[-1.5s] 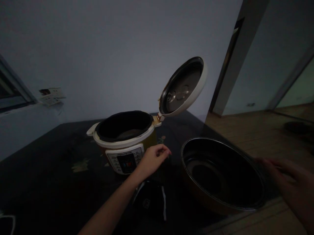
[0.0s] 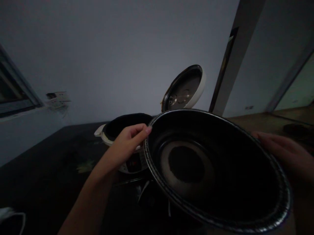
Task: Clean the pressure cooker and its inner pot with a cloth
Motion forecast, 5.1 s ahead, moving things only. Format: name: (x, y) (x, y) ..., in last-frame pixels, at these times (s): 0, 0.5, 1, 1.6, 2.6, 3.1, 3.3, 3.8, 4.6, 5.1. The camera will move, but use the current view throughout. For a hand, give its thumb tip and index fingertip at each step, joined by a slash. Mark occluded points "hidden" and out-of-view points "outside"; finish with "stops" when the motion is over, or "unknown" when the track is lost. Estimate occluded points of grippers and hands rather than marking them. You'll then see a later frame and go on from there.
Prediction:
inner pot with black interior: (213, 170) (152, 126) (125, 106) (129, 114) (131, 122) (132, 124) stops

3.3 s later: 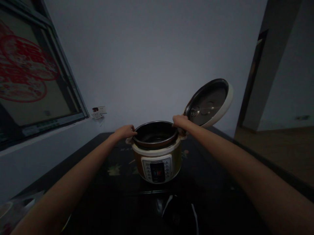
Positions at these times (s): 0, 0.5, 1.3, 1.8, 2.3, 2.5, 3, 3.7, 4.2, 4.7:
hinged pressure cooker lid: (209, 104) (209, 104) (209, 104) (209, 104) (208, 107) (211, 107) (195, 108) (175, 110) (163, 123) (159, 132)
left hand: (136, 133)/(134, 131) (136, 135)/(135, 133) (136, 135)/(136, 133) (138, 132)/(138, 133) (123, 130)/(125, 132) (121, 129)/(126, 134) (124, 132)/(125, 129) stops

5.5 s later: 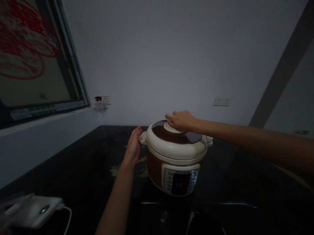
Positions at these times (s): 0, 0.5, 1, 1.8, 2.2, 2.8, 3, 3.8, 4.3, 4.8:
left hand: (139, 130)/(141, 127) (141, 130)/(142, 127) (142, 130)/(143, 127) (146, 132)/(145, 128) (146, 131)/(146, 128) (146, 131)/(146, 128) (146, 131)/(146, 128) (147, 131)/(146, 128) (147, 131)/(146, 128) (140, 131)/(141, 129)
right hand: (167, 121)/(168, 120) (167, 122)/(168, 120) (164, 122)/(167, 118) (165, 120)/(166, 118) (166, 120)/(166, 118) (165, 121)/(166, 119) (164, 121)/(166, 119) (165, 123)/(165, 121) (165, 124)/(165, 121) (171, 113)/(166, 108)

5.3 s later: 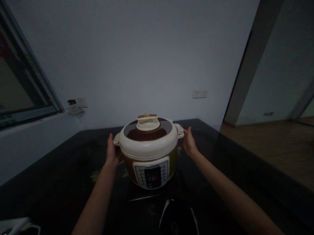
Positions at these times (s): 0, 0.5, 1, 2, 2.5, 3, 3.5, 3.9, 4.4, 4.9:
brown and cream pressure cooker: (150, 159) (150, 157) (154, 159) (176, 153) stops
hinged pressure cooker lid: (149, 133) (148, 133) (152, 134) (177, 134) stops
black cloth with white trim: (179, 218) (179, 218) (179, 218) (179, 218) (179, 218) (179, 218) (179, 218) (179, 218) (158, 210) (197, 208)
left hand: (113, 134)/(125, 133) (117, 134)/(125, 133) (120, 137)/(126, 134) (148, 133)/(152, 132) (148, 134)/(152, 132) (150, 134)/(153, 133) (135, 138)/(135, 134) (141, 199)/(146, 190) (148, 207)/(150, 202) (186, 204)/(185, 196)
right hand: (190, 125)/(180, 128) (187, 126)/(172, 126) (186, 125)/(175, 127) (206, 124)/(196, 125) (204, 125)/(196, 127) (203, 126)/(197, 128) (222, 136)/(223, 136) (167, 207)/(168, 211) (168, 209)/(166, 207) (205, 200)/(206, 196)

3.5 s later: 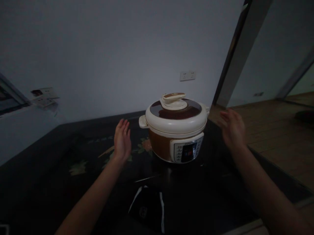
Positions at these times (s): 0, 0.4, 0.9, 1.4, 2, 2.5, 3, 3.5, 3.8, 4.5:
black cloth with white trim: (147, 208) (147, 208) (162, 198) (203, 190) (205, 185) (207, 182) (207, 185) stops
left hand: (124, 125)/(124, 121) (141, 191)/(144, 181) (149, 198)/(151, 193) (190, 188)/(188, 181) (192, 185)/(190, 180) (157, 186)/(160, 189) (141, 182)/(141, 199) (146, 195)/(143, 208) (148, 197)/(143, 209) (148, 192)/(144, 204)
right hand: (228, 112)/(228, 112) (171, 196)/(172, 200) (172, 197)/(169, 195) (210, 181)/(209, 177) (211, 179)/(209, 173) (215, 176)/(214, 171) (133, 220)/(146, 225) outside/(149, 234) outside/(150, 233) outside/(152, 230)

